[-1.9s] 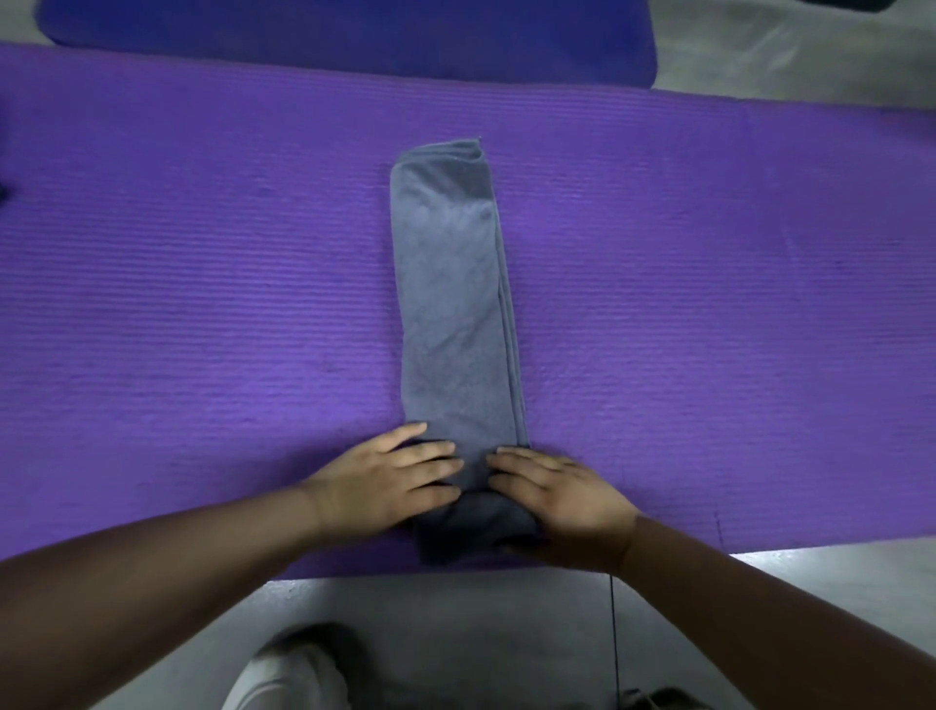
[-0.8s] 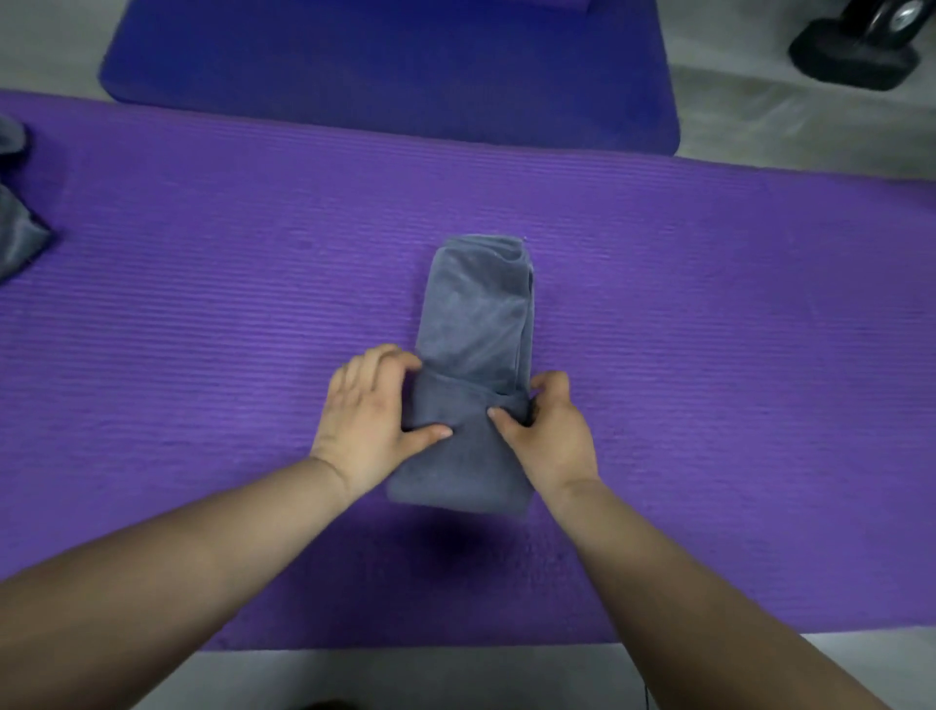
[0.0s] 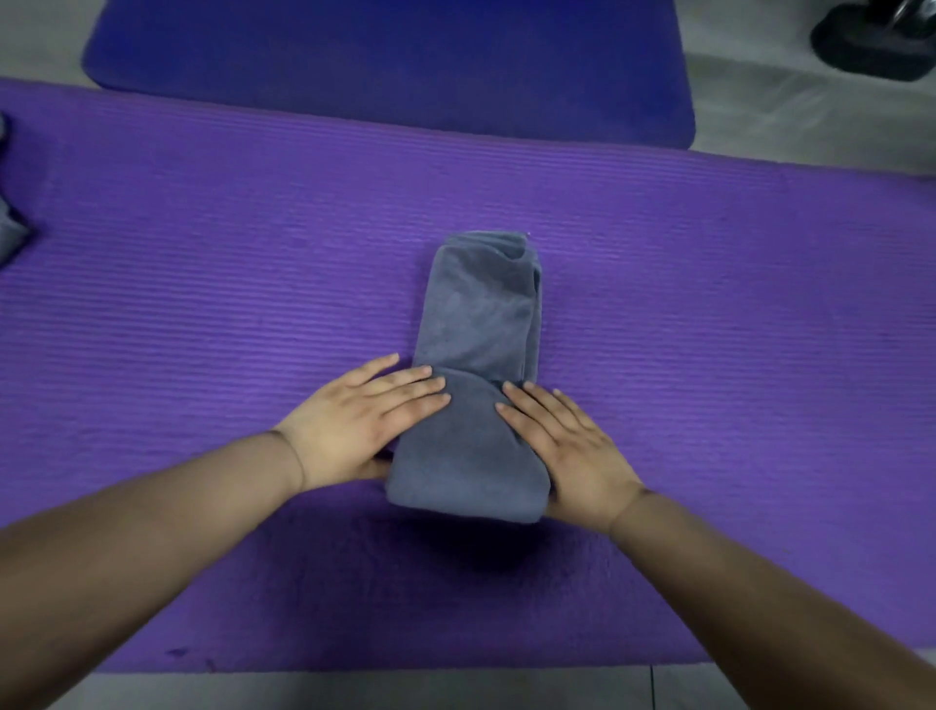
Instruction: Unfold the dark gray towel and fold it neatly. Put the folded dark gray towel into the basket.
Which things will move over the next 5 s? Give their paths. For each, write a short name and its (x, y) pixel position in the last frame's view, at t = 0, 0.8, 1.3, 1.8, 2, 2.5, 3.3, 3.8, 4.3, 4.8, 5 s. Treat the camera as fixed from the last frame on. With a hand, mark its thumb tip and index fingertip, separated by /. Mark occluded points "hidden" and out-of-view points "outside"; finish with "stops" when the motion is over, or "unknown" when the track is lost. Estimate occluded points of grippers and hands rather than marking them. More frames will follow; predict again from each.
dark gray towel: (471, 384) (457, 469) (463, 492) (465, 426) (466, 420) (470, 431) (340, 353) outside hidden hidden hidden
left hand: (406, 457)/(438, 385) (426, 596)/(418, 457) (422, 594)/(420, 503) (441, 400)/(419, 399) (448, 388)/(400, 368) (469, 393)/(470, 400) (296, 312)/(302, 324) unknown
right hand: (504, 505)/(496, 409) (510, 510)/(489, 460) (495, 386)/(497, 389) (549, 366)/(540, 378) (495, 410)/(519, 365) (489, 424)/(520, 366) (348, 304)/(342, 282) outside unknown

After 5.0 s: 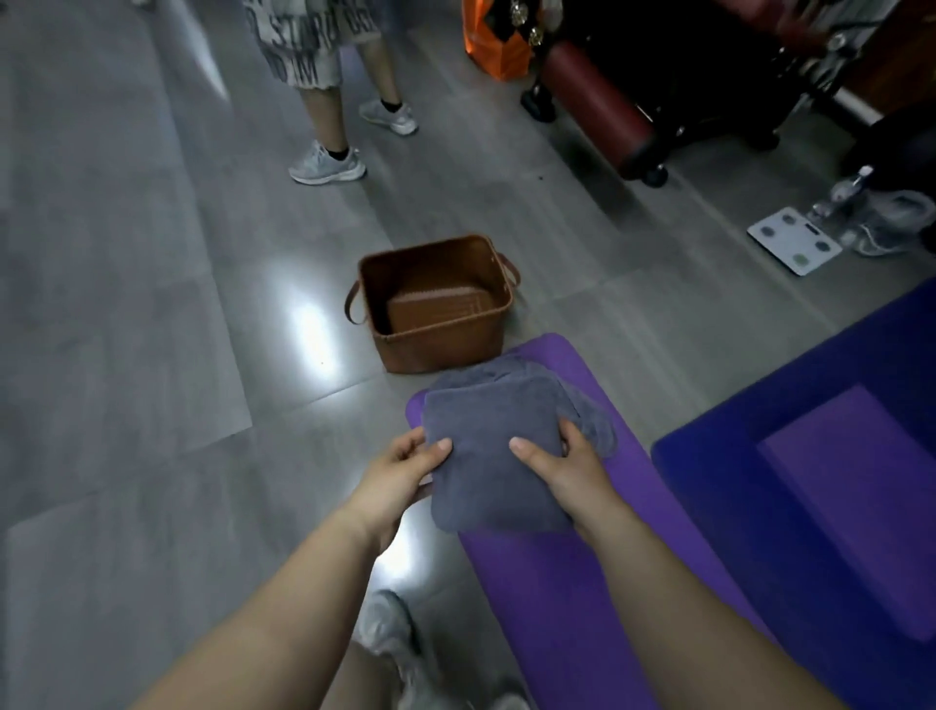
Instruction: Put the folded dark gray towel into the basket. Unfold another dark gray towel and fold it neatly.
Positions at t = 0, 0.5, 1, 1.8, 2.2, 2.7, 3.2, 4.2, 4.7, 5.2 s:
dark gray towel: (494, 457) (333, 279) (427, 259) (464, 305) (460, 303) stops
left hand: (451, 441)/(462, 429) (308, 251)/(323, 257) (321, 231)/(328, 236) (426, 257)/(435, 246) (422, 257)/(433, 249) (422, 257)/(433, 247) (418, 256)/(427, 247) (426, 281)/(433, 285) (451, 354)/(453, 357) (485, 414)/(504, 402)
right hand: (511, 438)/(523, 406) (349, 271)/(371, 270) (434, 241)/(452, 264) (470, 300)/(478, 312) (464, 300)/(483, 313) (437, 298)/(464, 285) (441, 291)/(467, 279) (469, 286)/(474, 280) (493, 429)/(497, 433) (479, 439)/(499, 432)

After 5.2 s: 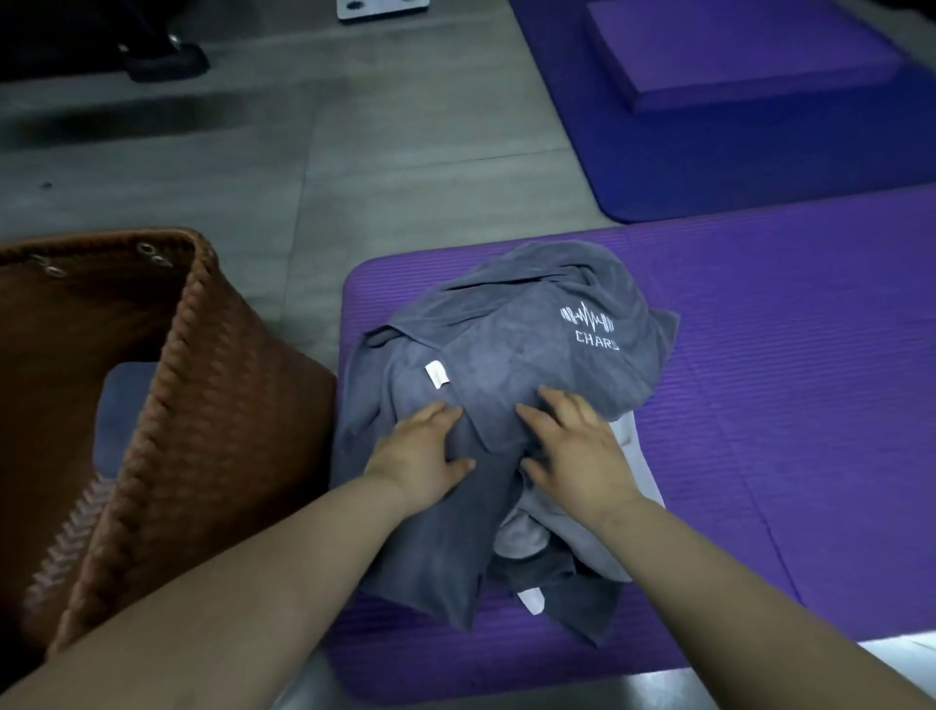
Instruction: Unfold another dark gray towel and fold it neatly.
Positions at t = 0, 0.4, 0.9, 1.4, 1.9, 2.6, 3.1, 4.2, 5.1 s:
dark gray towel: (526, 329) (523, 318) (537, 353) (534, 348) (527, 310) hidden hidden hidden outside
left hand: (472, 450)/(457, 392) (455, 425)/(441, 388) (471, 404)/(459, 369) (454, 385)/(451, 335) (425, 309)/(422, 311) unknown
right hand: (525, 493)/(524, 435) (574, 363)/(558, 367) (663, 423)/(678, 406) (537, 458)/(530, 472) (588, 325)/(565, 311) unknown

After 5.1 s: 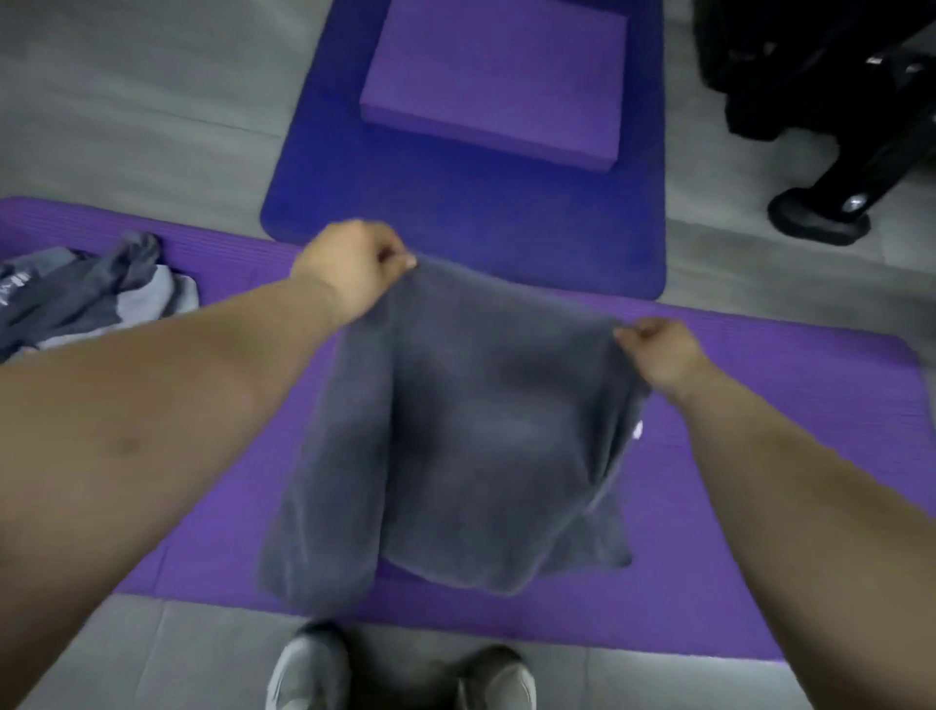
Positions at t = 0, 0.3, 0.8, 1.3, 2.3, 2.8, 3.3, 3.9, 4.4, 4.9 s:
dark gray towel: (461, 432) (467, 434) (468, 428) (476, 422) (495, 418) (511, 439) (489, 448) (506, 442) (530, 461) (486, 461)
left hand: (404, 251)/(395, 251) (425, 389)/(432, 343) (418, 454)/(426, 402) (454, 439)/(452, 400) (458, 481)/(466, 432) (451, 469)/(452, 410) (319, 431)/(309, 425) (425, 507)/(438, 503) (409, 458)/(391, 475) (328, 427)/(323, 395)
right hand: (615, 326)/(614, 355) (580, 415)/(613, 387) (647, 474)/(649, 470) (632, 430)/(671, 426) (693, 520)/(700, 525) (621, 490)/(653, 473) (552, 455)/(573, 438) (430, 417)/(452, 380) (498, 449)/(507, 435) (507, 435)/(526, 404)

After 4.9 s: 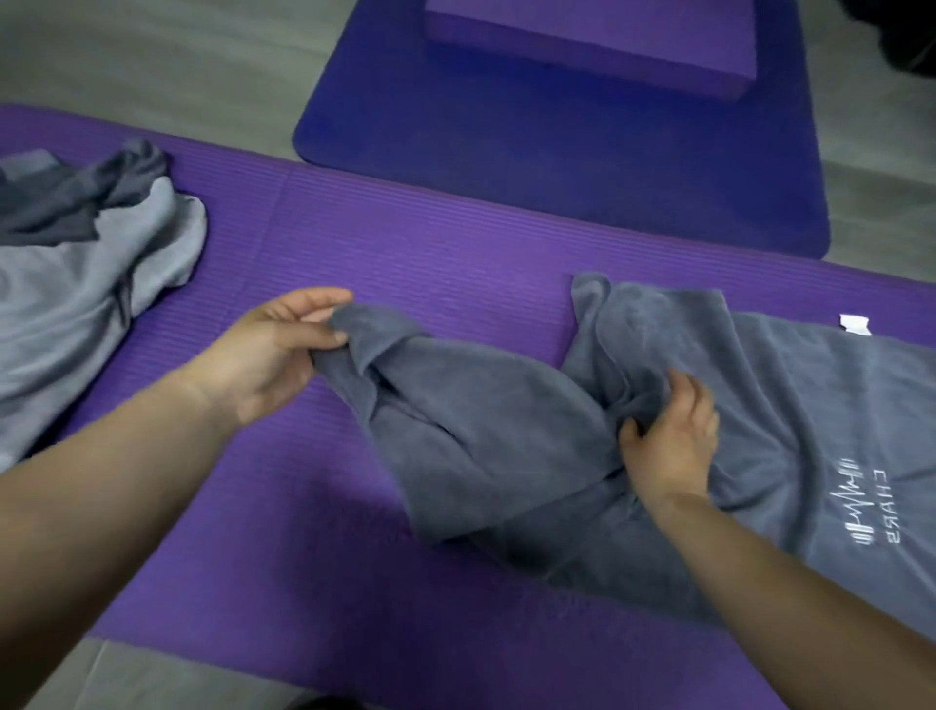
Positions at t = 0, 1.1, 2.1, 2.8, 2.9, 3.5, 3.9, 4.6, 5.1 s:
dark gray towel: (643, 447) (647, 442) (656, 418) (696, 430) (696, 425) (684, 416) (578, 345) (495, 373) (510, 405)
left hand: (367, 361)/(361, 310) (420, 458)/(411, 436) (421, 481)/(435, 420) (510, 472)/(504, 388) (521, 453)/(520, 383) (473, 434)/(470, 441) (248, 375)/(273, 381) (279, 490)/(277, 415) (223, 462)/(217, 461)
right hand: (631, 425)/(661, 378) (525, 386)/(523, 376) (557, 436)/(544, 419) (738, 249)/(736, 238) (707, 254)/(700, 245) (624, 361)/(640, 311) (588, 127)/(591, 146) (460, 520)/(461, 458) (448, 555)/(457, 550)

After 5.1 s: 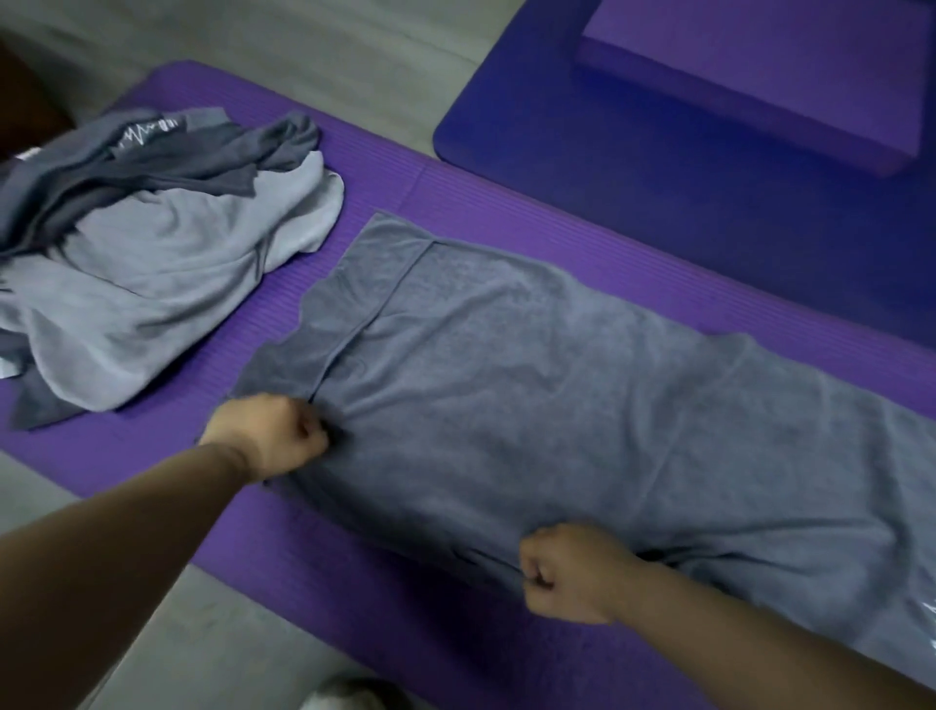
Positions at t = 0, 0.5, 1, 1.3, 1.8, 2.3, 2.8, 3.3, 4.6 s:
dark gray towel: (614, 439) (586, 423) (578, 412) (577, 423) (589, 429) (600, 451) (641, 447) (672, 493) (693, 489)
left hand: (333, 428)/(322, 425) (360, 257)/(360, 232) (381, 224)/(370, 186) (372, 393)/(373, 358) (215, 436)/(186, 417) (462, 498)/(465, 459) (631, 576)/(676, 507) (613, 647)/(642, 520) (748, 499)/(735, 414)
right hand: (524, 572)/(529, 568) (512, 396)/(529, 342) (492, 384)/(519, 333) (524, 389)/(533, 329) (535, 496)/(515, 433) (805, 624)/(790, 563) outside outside outside

